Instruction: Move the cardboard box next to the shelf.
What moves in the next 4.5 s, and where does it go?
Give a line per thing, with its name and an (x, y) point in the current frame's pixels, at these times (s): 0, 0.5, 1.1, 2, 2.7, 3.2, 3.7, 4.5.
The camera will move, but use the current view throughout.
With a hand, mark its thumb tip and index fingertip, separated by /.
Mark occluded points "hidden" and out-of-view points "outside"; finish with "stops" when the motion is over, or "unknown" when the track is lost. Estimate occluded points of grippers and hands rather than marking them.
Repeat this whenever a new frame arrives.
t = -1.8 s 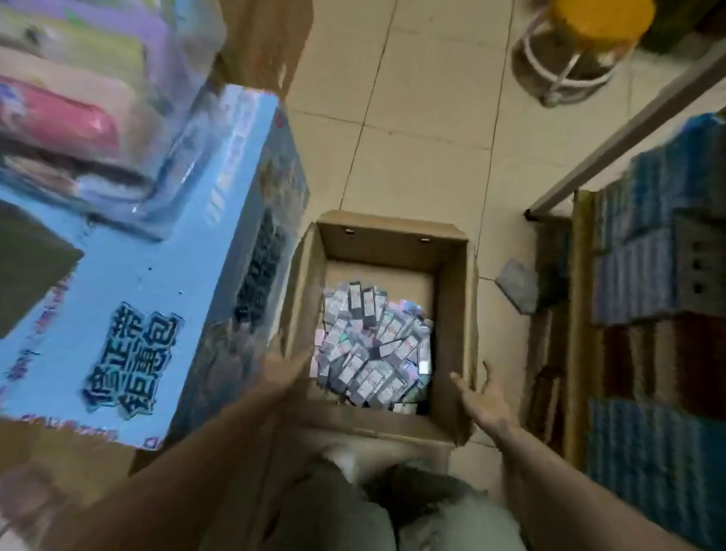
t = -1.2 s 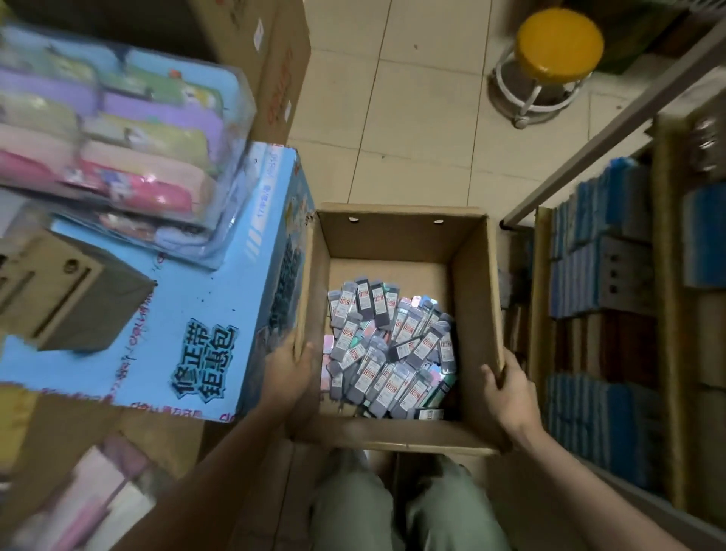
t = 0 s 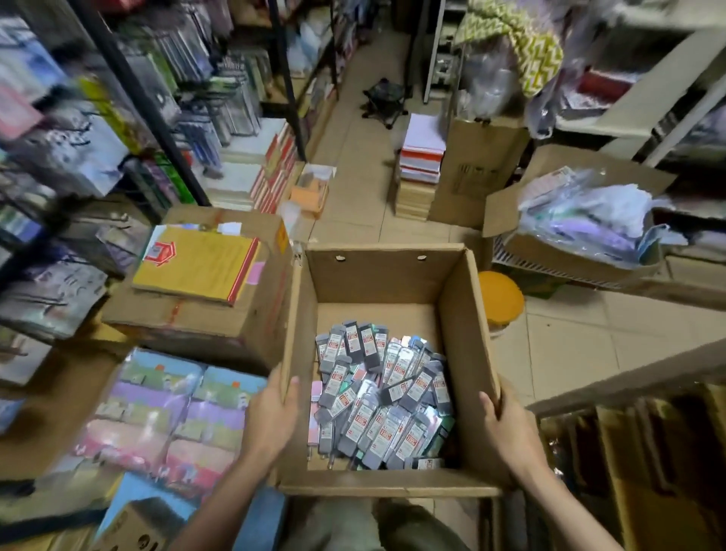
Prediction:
open cardboard box: (388, 369) (373, 201) (368, 93) (364, 16) outside outside outside (373, 18)
left hand: (294, 377)/(289, 362) (305, 195)/(298, 193) (314, 90)/(310, 96) (329, 7)/(326, 12) outside outside outside/(381, 1) (396, 13)/(394, 20)
right hand: (481, 397)/(490, 380) (439, 209)/(442, 208) (415, 90)/(418, 90) (396, 12)/(400, 14) outside outside outside outside/(353, 5)

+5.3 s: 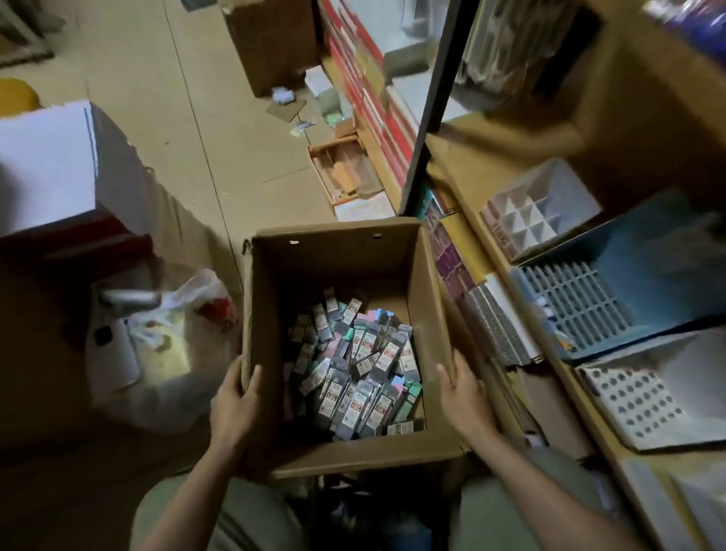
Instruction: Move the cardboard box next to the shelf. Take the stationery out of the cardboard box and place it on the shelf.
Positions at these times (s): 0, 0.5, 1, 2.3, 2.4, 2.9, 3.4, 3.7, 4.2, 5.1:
open cardboard box: (346, 347) (372, 359) (387, 387) (382, 375) stops
gray pencil lead case with white label: hidden hidden hidden (383, 368) (383, 367) (381, 359) (376, 357) (376, 355) (428, 332) (509, 277)
blue pencil lead case: hidden hidden hidden hidden hidden hidden (407, 352) (404, 346) (444, 346) (626, 285)
gray pencil lead case with white label: hidden hidden hidden (407, 378) (403, 377) (390, 371) (390, 371) (390, 371) hidden hidden
left hand: (259, 367)/(253, 354) (312, 366)/(310, 356) (329, 391)/(323, 378) (376, 376)/(374, 372) (378, 377)/(378, 370) (380, 367)/(379, 359) (375, 364)/(374, 356) (375, 362)/(374, 355) (424, 342)/(431, 333) (503, 288)/(517, 279)
right hand: (437, 365)/(451, 346) (432, 369)/(442, 356) (446, 397)/(453, 384) (408, 376)/(420, 362) (403, 375)/(416, 362) (389, 355)/(395, 352) (400, 348)/(408, 346) (398, 338)/(402, 338) (447, 326)/(457, 320) (644, 273)/(665, 266)

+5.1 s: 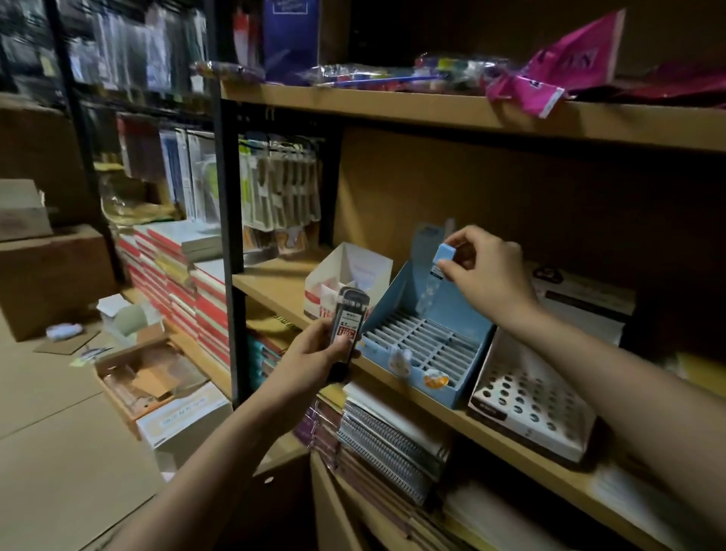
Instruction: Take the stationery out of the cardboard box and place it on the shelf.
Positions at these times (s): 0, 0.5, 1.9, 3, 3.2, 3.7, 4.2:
gray pencil lead case with white label: (346, 326) (354, 337) (339, 305) (339, 267) (337, 264) (339, 270) (339, 270)
blue pencil lead case: (434, 279) (413, 283) hidden hidden hidden hidden hidden
left hand: (345, 338)/(354, 324) (353, 344)/(360, 333) (341, 316)/(349, 300) (335, 312)/(337, 285) (336, 312)/(338, 284) (337, 312)/(337, 283) (319, 341)/(321, 314)
right hand: (437, 261)/(444, 248) (419, 264)/(423, 253) (346, 285)/(344, 278) (338, 258)/(347, 249) (339, 253)/(349, 249) (343, 250)/(345, 241) (339, 270)/(337, 260)

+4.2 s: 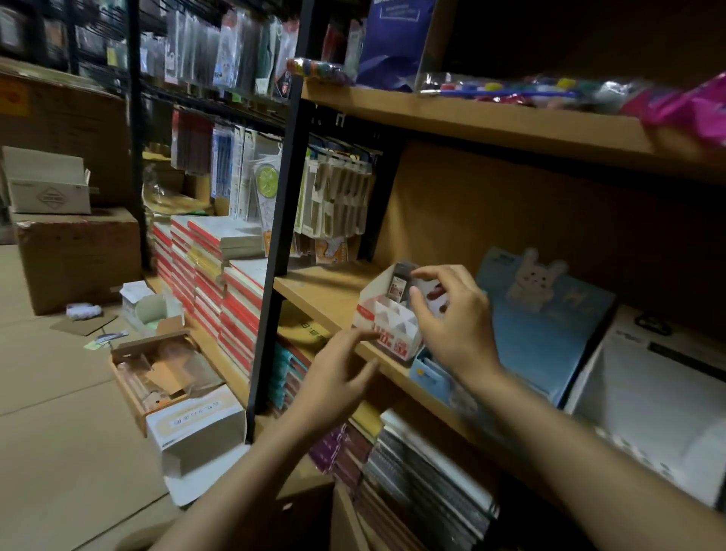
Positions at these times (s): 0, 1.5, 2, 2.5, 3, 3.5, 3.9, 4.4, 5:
gray pencil lead case with white label: hidden outside outside (415, 400) (420, 258) (399, 270) (396, 285) stops
mint green pencil lead case: hidden outside outside (363, 389) (344, 328) (360, 330) (363, 332) (451, 332) (511, 325)
left hand: (381, 360)/(384, 329) outside (299, 550)/(300, 539) (359, 383)/(374, 370) (351, 332)/(355, 312) (369, 335)/(371, 317) (366, 338)/(372, 319) (441, 360)/(444, 344) (455, 423)/(466, 365)
right hand: (415, 285)/(414, 273) outside (344, 528)/(348, 504) (423, 371)/(435, 351) (423, 238)/(430, 222) (400, 257)/(405, 243) (407, 264)/(408, 251) (458, 309)/(465, 295) (514, 304)/(522, 294)

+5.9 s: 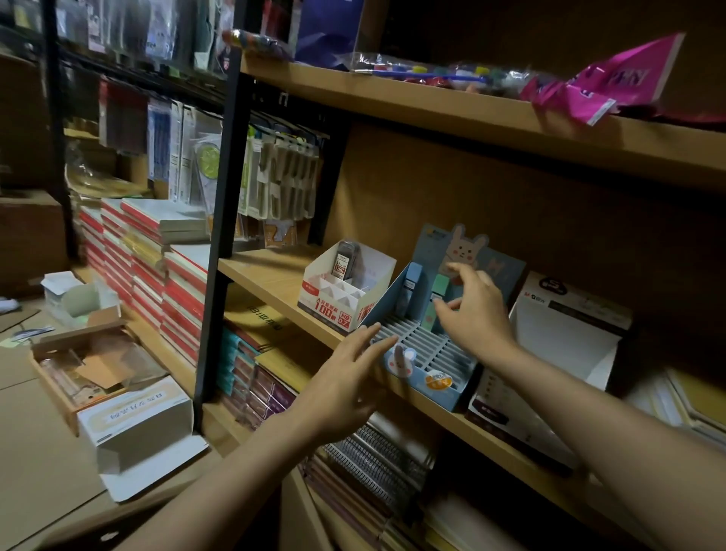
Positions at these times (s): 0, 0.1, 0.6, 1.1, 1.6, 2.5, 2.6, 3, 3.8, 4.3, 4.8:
gray pencil lead case with white label: hidden hidden outside outside outside outside outside (225, 540) (351, 340) (367, 333) (366, 334)
mint green pencil lead case: hidden hidden hidden hidden outside outside outside (266, 530) (477, 286) (452, 297) (448, 304)
left hand: (383, 389)/(397, 330) (376, 384)/(385, 341) outside outside outside outside outside outside/(218, 497) (360, 360)/(352, 329) (369, 343)/(372, 325) (368, 344)/(371, 328)
right hand: (435, 298)/(443, 264) (422, 309)/(422, 285) outside outside outside outside outside (264, 520)/(267, 482) (471, 277)/(491, 249) (450, 293)/(459, 265) (451, 298)/(454, 279)

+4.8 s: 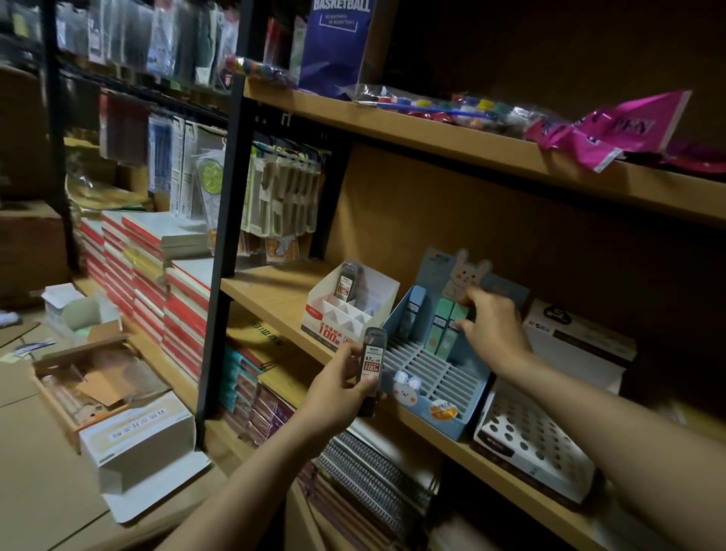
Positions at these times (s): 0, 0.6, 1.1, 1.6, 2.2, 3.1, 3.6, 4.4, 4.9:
gray pencil lead case with white label: (371, 366) (363, 353) (367, 263) (343, 274) (339, 286) hidden hidden hidden hidden
left hand: (373, 373)/(376, 357) (364, 364)/(371, 347) (341, 329)/(331, 286) (348, 339)/(345, 300) (346, 349)/(343, 302) outside outside outside outside
right hand: (455, 323)/(457, 304) (404, 305)/(402, 293) (379, 244)/(383, 233) (353, 256)/(357, 247) (365, 268)/(368, 247) outside outside outside outside

